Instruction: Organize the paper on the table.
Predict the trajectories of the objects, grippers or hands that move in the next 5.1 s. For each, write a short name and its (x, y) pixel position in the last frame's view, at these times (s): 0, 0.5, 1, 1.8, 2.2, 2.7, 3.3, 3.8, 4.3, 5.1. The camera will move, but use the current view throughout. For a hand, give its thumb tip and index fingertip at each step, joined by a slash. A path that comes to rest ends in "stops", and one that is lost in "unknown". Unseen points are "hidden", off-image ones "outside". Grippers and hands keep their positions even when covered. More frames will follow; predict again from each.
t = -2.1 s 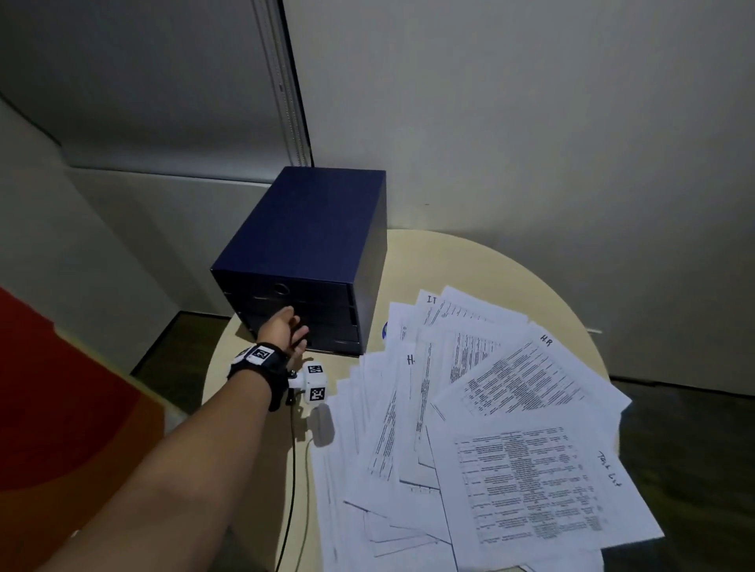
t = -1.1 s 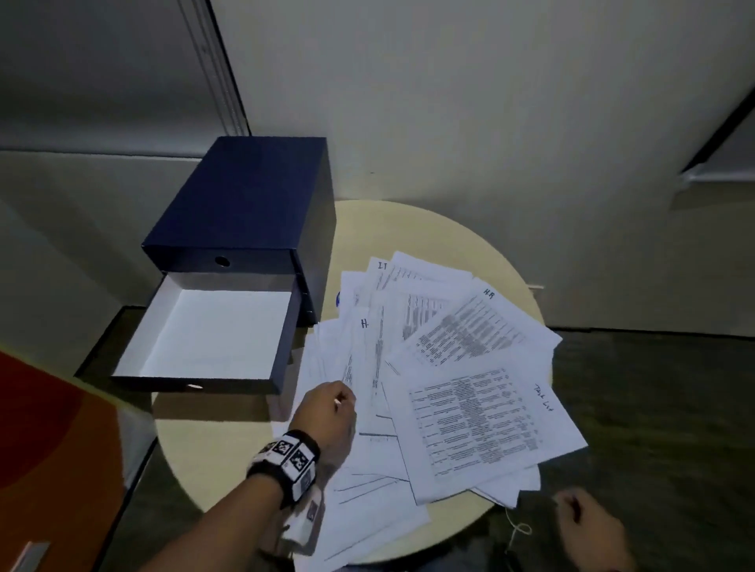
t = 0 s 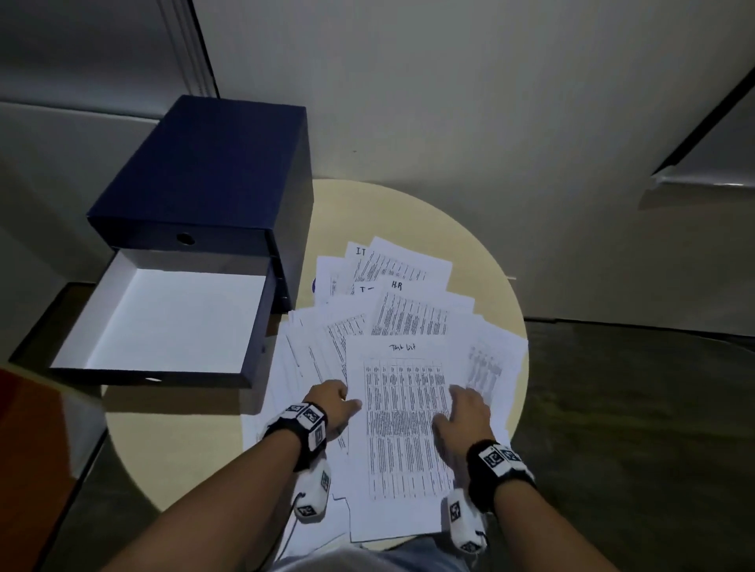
stack of printed white papers: (403, 407) (405, 396) (412, 393) (400, 400) (402, 391) (377, 329) (393, 401) (376, 388) (353, 408) (350, 407)
left hand: (359, 400)/(343, 401) (365, 377)/(361, 366) (358, 406)/(366, 415) (318, 386)/(311, 393) (296, 356)/(298, 358) (284, 242)/(283, 244) (352, 380)/(337, 368) (335, 382)/(325, 375) (294, 409)/(269, 421) (294, 407)/(270, 419)
right hand: (438, 413)/(454, 388) (434, 386)/(449, 373) (458, 385)/(454, 394) (449, 412)/(453, 418) (455, 409)/(466, 415) (457, 422)/(465, 430) (453, 383)/(461, 395) (423, 385)/(426, 381) (426, 401)/(440, 382) (514, 367)/(504, 364)

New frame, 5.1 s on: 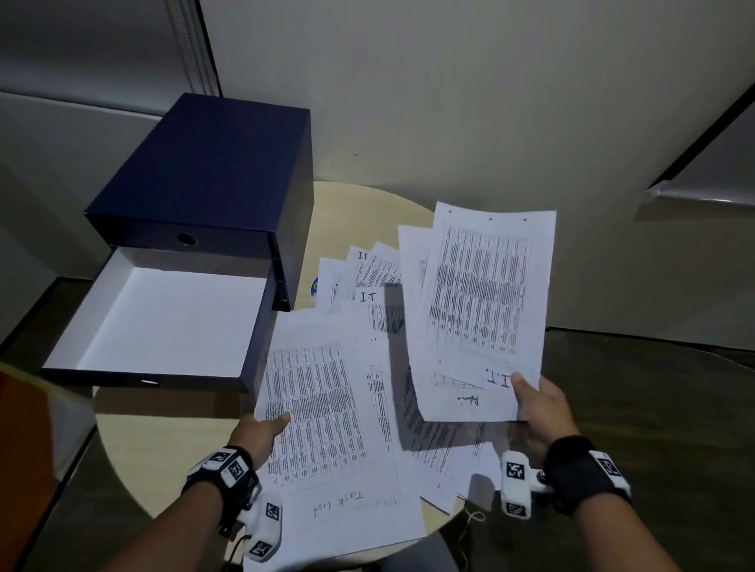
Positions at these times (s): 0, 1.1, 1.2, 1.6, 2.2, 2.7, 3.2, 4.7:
stack of printed white papers: (348, 413) (360, 407) (360, 406) (358, 407) (361, 406) (363, 402) (358, 416) (419, 358)
left hand: (290, 412)/(265, 424) (295, 427)/(286, 417) (296, 426)/(284, 417) (295, 426)/(284, 416) (295, 426)/(285, 417) (295, 428)/(283, 418) (307, 416)/(288, 409) (351, 385)/(346, 376)
right hand: (514, 377)/(503, 372) (466, 423)/(512, 420) (464, 422)/(515, 427) (471, 422)/(476, 421) (587, 362)/(585, 353) (495, 342)/(490, 338) (408, 422)/(414, 426) (445, 377)/(463, 375)

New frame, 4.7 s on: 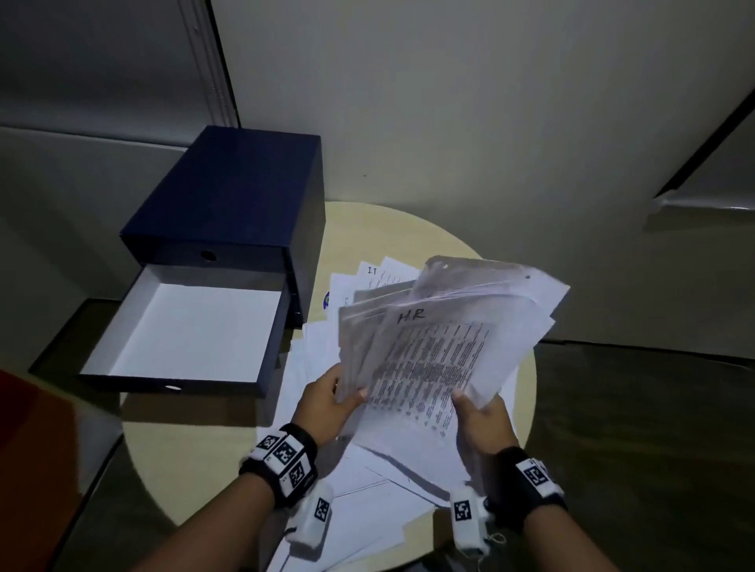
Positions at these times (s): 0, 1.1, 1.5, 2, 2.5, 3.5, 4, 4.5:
stack of printed white papers: (427, 366) (411, 397) (399, 347) (397, 420) (400, 418) (372, 427) (378, 428) (398, 413)
left hand: (362, 392)/(357, 383) (319, 350)/(330, 335) (330, 293)/(307, 283) (344, 412)/(331, 389) (352, 401)/(342, 380) (317, 430)/(284, 426) stops
right hand: (452, 383)/(471, 383) (462, 438)/(466, 442) (467, 443)/(468, 451) (455, 435)/(476, 430) (438, 439)/(446, 425) (458, 428)/(500, 431) (537, 422)/(535, 413) (508, 418)/(502, 406)

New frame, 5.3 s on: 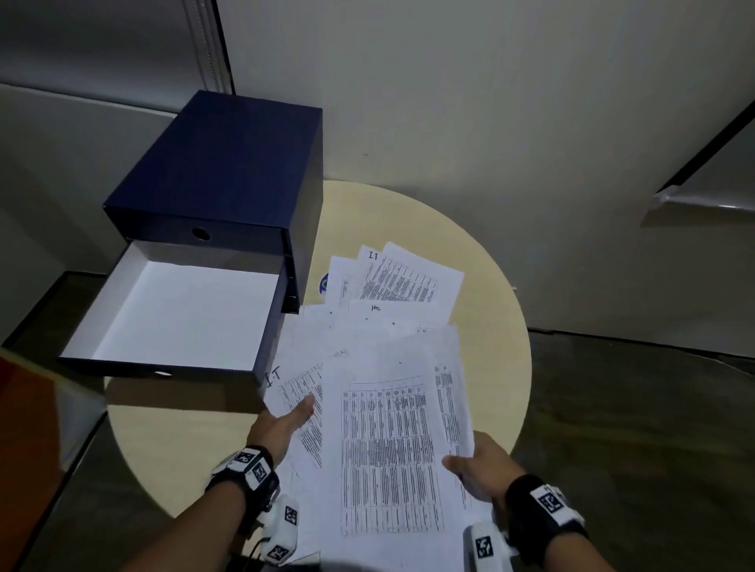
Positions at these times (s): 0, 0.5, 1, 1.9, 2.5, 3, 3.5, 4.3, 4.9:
stack of printed white papers: (380, 442) (370, 424) (378, 401) (372, 409) (408, 357) (387, 351) (395, 347) (391, 412) (390, 413)
left hand: (316, 400)/(297, 403) (310, 419)/(296, 403) (311, 419)/(295, 405) (327, 401)/(317, 376) (366, 369)/(352, 343) (329, 366)/(326, 338) (330, 330)/(330, 325) (297, 400)/(298, 405) (293, 324)/(291, 283)
right hand: (443, 457)/(436, 444) (543, 398)/(533, 385) (453, 375)/(452, 356) (417, 400)/(425, 378) (441, 381)/(446, 393) (443, 391)/(442, 373) (425, 363)/(428, 367) (435, 427)/(445, 429) (436, 427)/(453, 426)

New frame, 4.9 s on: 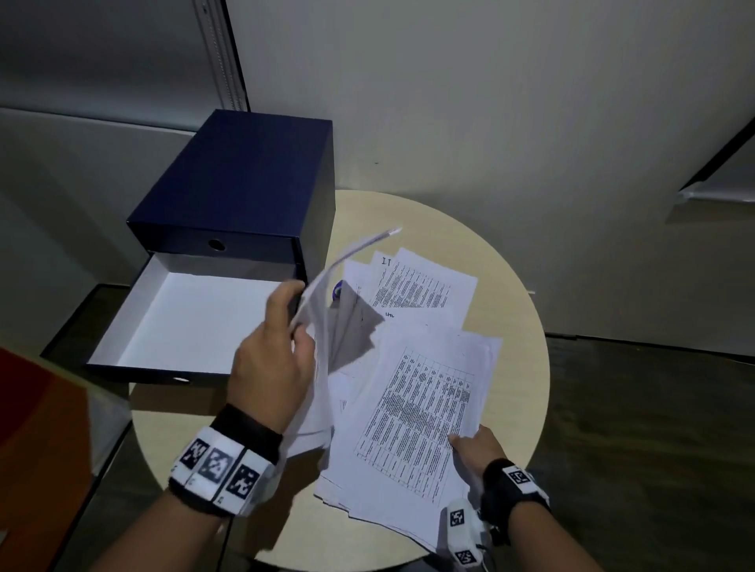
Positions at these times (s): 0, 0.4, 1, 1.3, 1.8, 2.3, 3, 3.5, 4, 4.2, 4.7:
stack of printed white papers: (401, 419) (411, 372) (404, 427) (424, 422) (436, 342) (426, 347) (427, 348) (460, 357) (457, 407) (440, 422) (434, 426)
left hand: (301, 330)/(298, 289) (338, 353)/(338, 325) (338, 418)/(348, 397) (361, 409)/(365, 375) (380, 347)/(375, 316) (368, 351)/(370, 316) (376, 346)/(374, 303) (383, 339)/(376, 330) (328, 439)/(336, 401) (323, 422)/(325, 418) (348, 382)/(298, 364)
right hand: (450, 434)/(469, 434) (448, 440)/(451, 448) (440, 431)/(458, 428) (456, 438)/(457, 421) (473, 370)/(475, 358) (491, 374)/(485, 337) (490, 367)/(491, 326) (503, 364)/(500, 356) (504, 413)/(512, 413) (489, 433)/(493, 432) (483, 429)/(490, 432)

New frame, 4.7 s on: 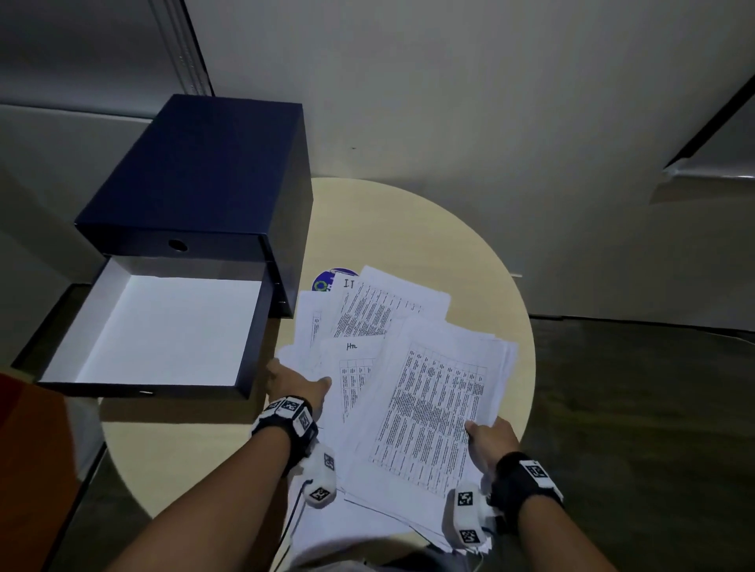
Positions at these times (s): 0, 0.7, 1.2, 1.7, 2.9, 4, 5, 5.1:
stack of printed white papers: (419, 422) (414, 410) (420, 425) (417, 443) (405, 430) (414, 335) stops
left hand: (329, 381)/(277, 365) (334, 308)/(321, 312) (361, 369)/(352, 345) (349, 421)/(351, 400) (333, 371)/(343, 368) (353, 333)/(342, 284) (342, 350)/(338, 306) (341, 347)/(335, 302)
right hand: (469, 422)/(476, 424) (469, 423)/(472, 424) (463, 406)/(456, 416) (444, 429)/(454, 409) (440, 454)/(446, 418) (467, 340)/(481, 302) (459, 369)/(491, 317) (465, 369)/(489, 317)

